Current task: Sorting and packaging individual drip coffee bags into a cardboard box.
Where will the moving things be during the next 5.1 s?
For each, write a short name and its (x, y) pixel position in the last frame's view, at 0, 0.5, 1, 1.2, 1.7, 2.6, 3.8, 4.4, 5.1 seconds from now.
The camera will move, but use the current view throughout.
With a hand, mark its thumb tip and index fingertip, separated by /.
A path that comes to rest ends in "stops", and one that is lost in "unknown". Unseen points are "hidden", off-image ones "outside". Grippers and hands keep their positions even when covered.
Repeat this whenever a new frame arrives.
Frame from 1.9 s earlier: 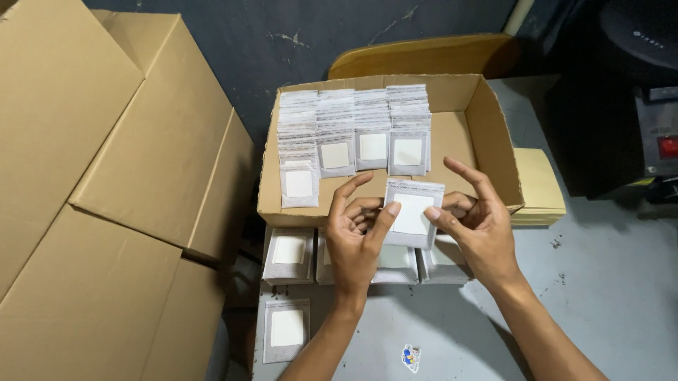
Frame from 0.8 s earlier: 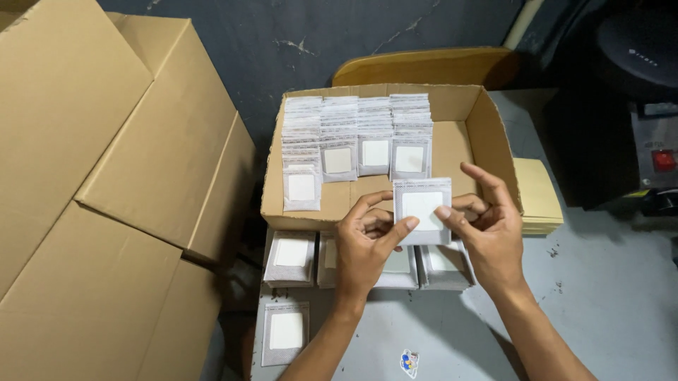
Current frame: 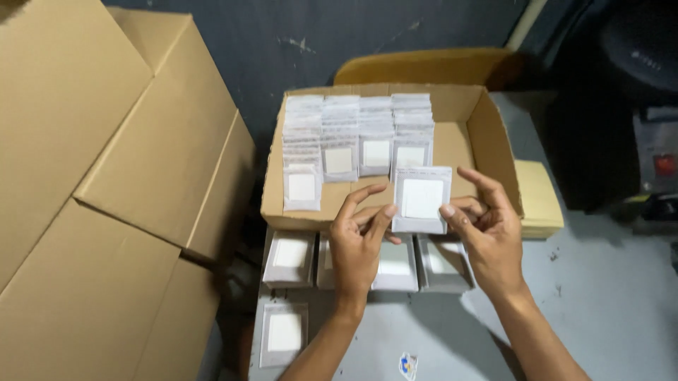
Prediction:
white drip coffee bag: (422, 199) (425, 200) (421, 205) (393, 240) (336, 342) (331, 338) stops
left hand: (393, 206)/(384, 186) (408, 223)/(387, 194) (299, 272)/(291, 258) (255, 333)/(252, 320) (269, 370)/(262, 356) (289, 356)/(274, 342) (286, 352)/(282, 337) (288, 352)/(282, 335) (279, 356)/(277, 339)
right hand: (445, 210)/(464, 169) (439, 213)/(465, 192) (432, 230)/(443, 213) (400, 269)/(406, 246) (333, 368)/(333, 345) outside/(313, 339) (320, 380)/(316, 341) stops

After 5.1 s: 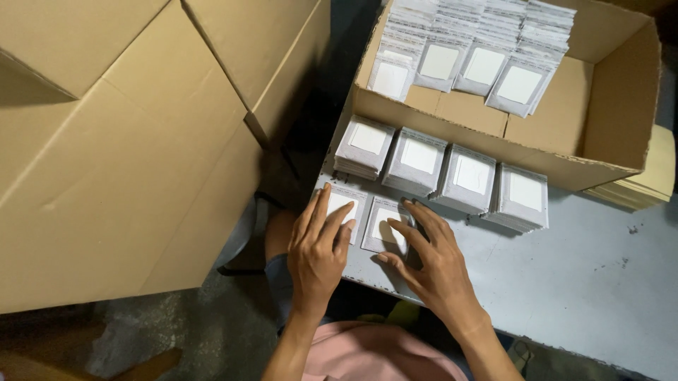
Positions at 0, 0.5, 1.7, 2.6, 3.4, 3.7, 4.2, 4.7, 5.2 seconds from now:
white drip coffee bag: (389, 79) (389, 79) (389, 79) (398, 76) (476, 99) (522, 133) (534, 157) (515, 155) (537, 141)
left hand: (349, 220)/(351, 204) (345, 222)/(347, 211) (395, 136)/(391, 118) (384, 55)/(404, 40) (494, 76)/(475, 77) (545, 110)/(529, 106) (547, 121)/(539, 132) (525, 116)/(521, 132) (551, 147)/(523, 126)
right hand: (384, 256)/(391, 220) (383, 258)/(393, 223) (574, 119)/(586, 98) (403, 82)/(417, 90) (502, 103)/(515, 87) (562, 111)/(589, 90) (605, 125)/(613, 87) (577, 131)/(588, 89) (585, 128)/(622, 94)

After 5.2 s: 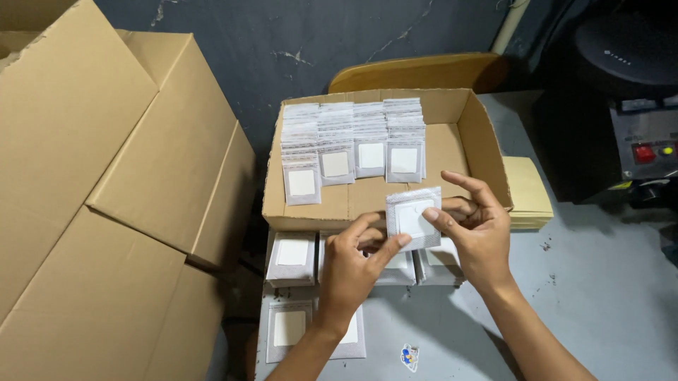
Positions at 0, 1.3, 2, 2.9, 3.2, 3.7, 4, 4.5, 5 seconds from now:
white drip coffee bag: (414, 219) (402, 205) (400, 242) (410, 249) (400, 237) (389, 235) stops
left hand: (407, 238)/(388, 220) (381, 221)/(384, 212) (382, 225)/(365, 196) (397, 230)/(382, 205) (389, 229)/(372, 197) (392, 235)/(363, 194) (392, 238)/(370, 198) (389, 231)/(369, 196) (390, 231)/(368, 195)
right hand: (429, 211)/(445, 176) (428, 209)/(418, 205) (432, 207)/(421, 194) (414, 226)/(421, 198) (418, 226)/(424, 188) (417, 224)/(420, 189) (424, 219)/(427, 188) (425, 216)/(432, 181) (410, 225)/(419, 185)

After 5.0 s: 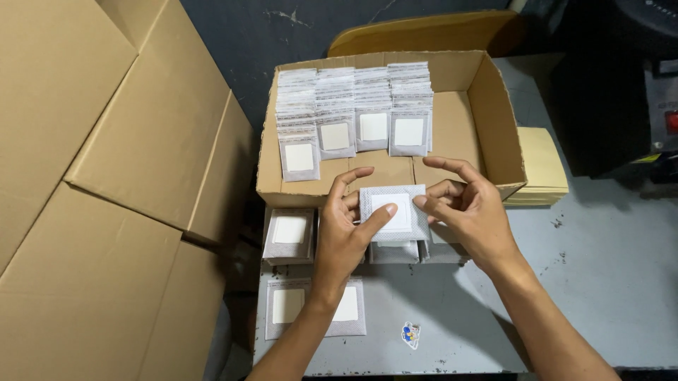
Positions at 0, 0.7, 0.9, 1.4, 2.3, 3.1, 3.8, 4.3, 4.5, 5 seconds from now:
white drip coffee bag: (393, 213) (394, 210) (395, 212) (392, 214) (402, 185) (402, 190) (363, 236) (264, 331) (257, 332) (261, 328)
left hand: (394, 210)/(370, 170) (397, 210)/(364, 163) (396, 211)/(366, 164) (395, 210)/(364, 165) (386, 202)/(354, 165) (385, 210)/(357, 169) (239, 297)/(235, 280) (235, 350)/(234, 334) (237, 349)/(229, 331) (249, 344)/(243, 336)
right hand: (417, 203)/(427, 160) (416, 209)/(424, 163) (422, 198)/(431, 160) (414, 208)/(421, 165) (421, 191)/(435, 158) (421, 194)/(447, 187) (381, 248)/(384, 234) (279, 339)/(277, 319) (277, 334)/(272, 319) (279, 328)/(280, 319)

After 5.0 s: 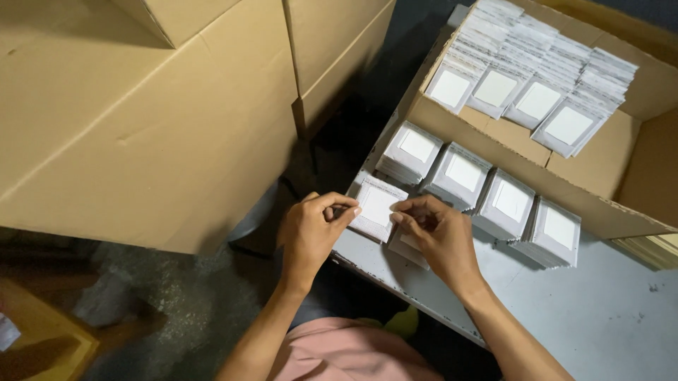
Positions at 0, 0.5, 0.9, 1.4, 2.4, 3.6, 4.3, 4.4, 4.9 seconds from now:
left hand: (356, 213)/(354, 204) (357, 209)/(354, 203) (358, 207)/(353, 201) (354, 208)/(347, 194) (399, 239)/(386, 208) (406, 232)/(399, 208) (521, 87)/(529, 79) (513, 54)/(532, 54) (495, 51)/(512, 49)
right hand: (394, 215)/(396, 209) (390, 217)/(394, 211) (395, 215)/(397, 210) (373, 242)/(375, 216) (415, 257)/(429, 225) (442, 251)/(451, 229) (594, 130)/(601, 113) (549, 120)/(546, 107) (484, 97)/(486, 97)

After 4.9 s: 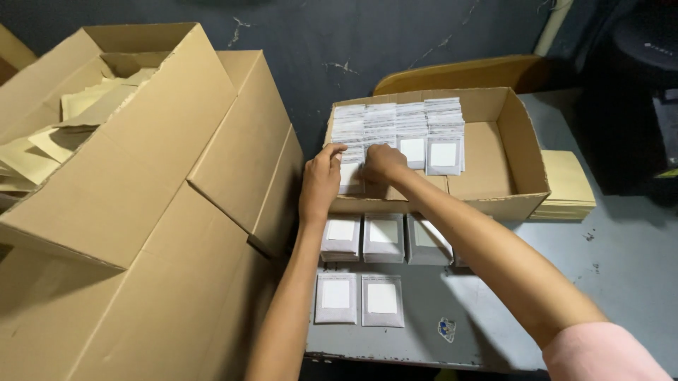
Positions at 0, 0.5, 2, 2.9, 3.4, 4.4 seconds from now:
white drip coffee bag: (351, 175) (357, 152) (444, 229) (439, 212) (443, 203) (435, 214)
left hand: (336, 156)/(348, 148) (333, 147)/(325, 130) (430, 195)/(430, 208) (437, 202)/(420, 182) (433, 199)/(425, 189) (429, 195)/(411, 168)
right hand: (367, 172)/(370, 170) (367, 152)/(368, 144) (453, 192)/(456, 207) (451, 195)/(451, 198) (447, 194)/(448, 184) (462, 189)/(453, 187)

